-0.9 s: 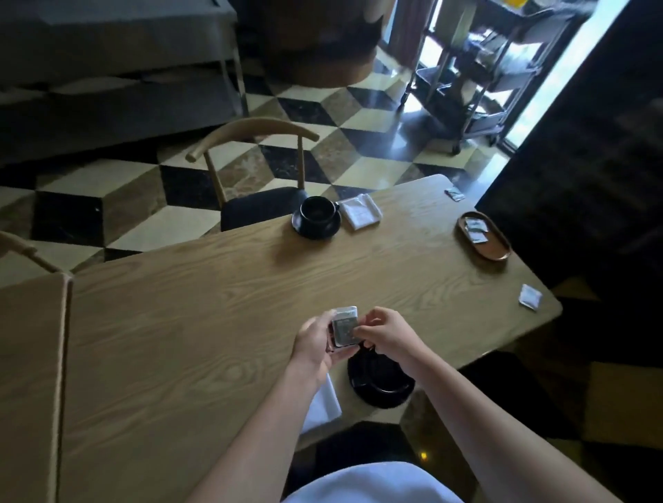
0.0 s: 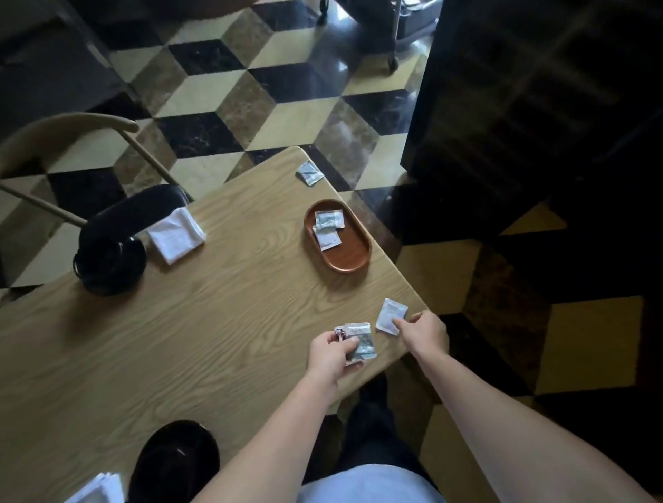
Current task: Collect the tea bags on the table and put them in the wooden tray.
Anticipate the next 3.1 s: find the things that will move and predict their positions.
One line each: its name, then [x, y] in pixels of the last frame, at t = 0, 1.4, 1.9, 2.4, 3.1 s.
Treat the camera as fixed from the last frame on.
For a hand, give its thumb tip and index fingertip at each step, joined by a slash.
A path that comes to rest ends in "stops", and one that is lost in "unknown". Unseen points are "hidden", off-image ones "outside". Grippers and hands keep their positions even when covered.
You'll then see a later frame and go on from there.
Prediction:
stack of tea bags: [356, 342] [274, 233] [288, 229] [340, 245] [343, 242]
white tea bag: [391, 316] [256, 200] [275, 194] hidden hidden
grey-green tea bag: [309, 173] [304, 167] [302, 174] [349, 227] [346, 230]
left hand: [357, 343]/[354, 337] [280, 233]/[271, 226] [293, 229]/[285, 223] [345, 245]/[341, 243] [325, 244]/[314, 243]
right hand: [392, 316]/[407, 323] [307, 172]/[326, 169] [299, 184]/[308, 182] [342, 239]/[342, 239] [344, 237]/[362, 222]

